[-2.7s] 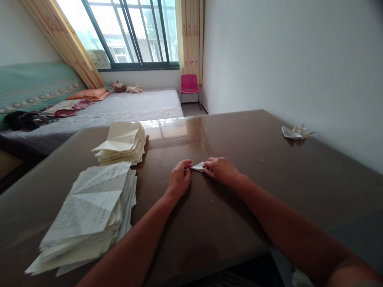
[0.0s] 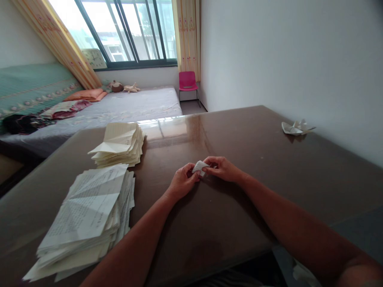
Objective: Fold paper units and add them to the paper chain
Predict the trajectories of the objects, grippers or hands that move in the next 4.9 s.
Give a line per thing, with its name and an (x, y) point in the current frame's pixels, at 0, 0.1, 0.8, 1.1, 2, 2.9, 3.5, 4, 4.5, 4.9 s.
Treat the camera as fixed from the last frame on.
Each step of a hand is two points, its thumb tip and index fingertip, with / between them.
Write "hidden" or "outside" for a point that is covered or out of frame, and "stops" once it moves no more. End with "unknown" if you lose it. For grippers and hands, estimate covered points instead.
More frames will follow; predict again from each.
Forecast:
left hand: (202, 172)/(201, 171) (202, 172)/(201, 169) (201, 170)/(200, 174) (200, 169)/(200, 168) (193, 165)/(192, 164) (191, 167)/(189, 169) (190, 169)/(191, 169) (192, 167)/(189, 168) (200, 172)/(196, 164) (203, 176)/(203, 169)
right hand: (204, 170)/(203, 169) (203, 170)/(203, 170) (204, 169)/(203, 170) (204, 168)/(203, 166) (209, 162)/(209, 161) (213, 169)/(208, 157) (209, 177)/(211, 169) (209, 167)/(216, 165) (206, 172)/(213, 168) (206, 171)/(208, 170)

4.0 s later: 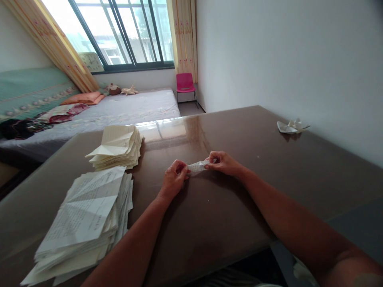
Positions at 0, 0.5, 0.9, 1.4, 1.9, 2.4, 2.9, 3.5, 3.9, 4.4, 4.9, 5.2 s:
left hand: (190, 168)/(187, 169) (197, 173)/(194, 164) (200, 177)/(200, 169) (200, 173)/(197, 168) (198, 169)/(191, 164) (199, 170)/(198, 170) (194, 167)/(194, 168) (200, 169)/(197, 171) (198, 178)/(195, 164) (197, 179)/(200, 174) (197, 177)/(201, 178) (194, 176)/(199, 173)
right hand: (206, 167)/(213, 165) (203, 172)/(210, 168) (203, 171)/(205, 170) (203, 175)/(201, 168) (203, 163)/(204, 157) (199, 170)/(199, 170) (202, 163)/(202, 168) (200, 167)/(202, 170) (206, 175)/(202, 166) (204, 167)/(203, 166) (204, 172)/(204, 172) (204, 172)/(203, 171)

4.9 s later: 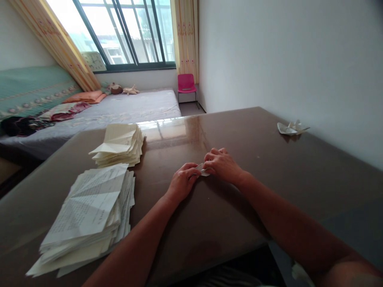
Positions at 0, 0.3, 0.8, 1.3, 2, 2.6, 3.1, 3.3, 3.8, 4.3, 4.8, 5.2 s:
small folded paper boat: (203, 171) (202, 170) (233, 146) (290, 127) (287, 128) stops
creased white printed paper sheet: (87, 203) (87, 203) (87, 203) (87, 203) (87, 203) (87, 203) (50, 237) (58, 226) (60, 226) (63, 226) (210, 178) (206, 175)
left hand: (198, 175)/(202, 176) (195, 174)/(200, 171) (191, 170)/(193, 163) (191, 169)/(192, 166) (191, 169)/(192, 168) (191, 170)/(196, 169) (135, 174)/(119, 165) (126, 179)/(113, 179) (126, 178)/(109, 181) (119, 176)/(112, 183) (198, 187)/(209, 181) (190, 185)/(199, 180)
right hand: (205, 170)/(205, 170) (205, 171)/(204, 169) (238, 149)/(238, 149) (287, 131)/(288, 132) unknown

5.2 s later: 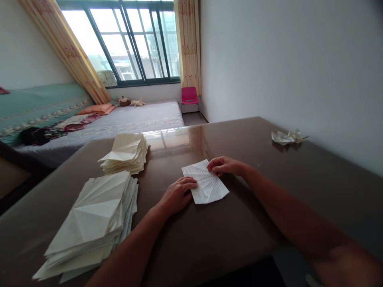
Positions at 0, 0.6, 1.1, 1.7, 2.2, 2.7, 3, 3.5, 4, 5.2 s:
creased white printed paper sheet: (205, 181) (198, 169) stops
left hand: (191, 192)/(200, 187) (189, 177)/(189, 171) (189, 177)/(191, 174) (190, 178)/(190, 176) (200, 188)/(206, 181) (200, 188)/(205, 181) (198, 188)/(203, 181) (194, 187)/(195, 183) stops
right hand: (212, 171)/(209, 170) (210, 168)/(212, 173) (209, 168)/(206, 167) (210, 168)/(206, 167) (210, 168)/(207, 167) (202, 177)/(200, 178) (206, 177)/(203, 177) (213, 173)/(209, 173) (206, 178)/(203, 174) (212, 173)/(209, 176)

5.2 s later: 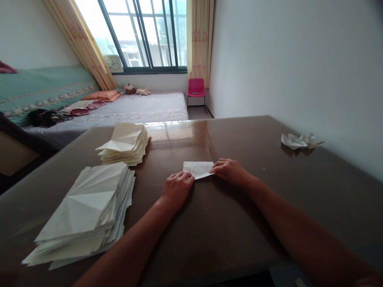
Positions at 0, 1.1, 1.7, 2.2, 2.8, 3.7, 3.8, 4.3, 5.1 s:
creased white printed paper sheet: (198, 169) (203, 176) (200, 170) stops
left hand: (190, 183)/(194, 181) (195, 182)/(200, 181) (192, 179)/(196, 173) (194, 180)/(197, 176) (195, 182)/(197, 178) (200, 187)/(204, 177) (199, 188)/(203, 177) (194, 187)/(196, 181) (194, 184)/(194, 183)
right hand: (213, 173)/(209, 175) (215, 181)/(209, 180) (207, 168)/(212, 172) (206, 167)/(211, 169) (206, 167)/(211, 169) (204, 171)/(204, 172) (203, 175)/(203, 175) (209, 174)/(210, 173) (216, 175)/(208, 179)

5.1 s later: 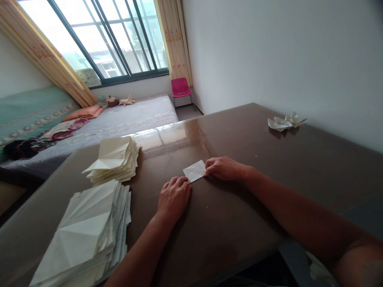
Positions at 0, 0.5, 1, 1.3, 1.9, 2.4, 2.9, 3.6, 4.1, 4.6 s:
left hand: (191, 186)/(192, 185) (189, 181)/(184, 166) (188, 181)/(190, 170) (195, 185)/(195, 184) (194, 187)/(200, 182) (193, 187)/(199, 184) (193, 188)/(199, 184) (195, 189)/(201, 179) stops
right hand: (212, 173)/(205, 178) (205, 174)/(204, 168) (202, 173)/(198, 150) (202, 175)/(198, 177) (210, 178)/(207, 176) (202, 170)/(208, 171) (201, 170)/(208, 170) (201, 170)/(207, 169) (201, 170)/(208, 169) (206, 166)/(210, 165)

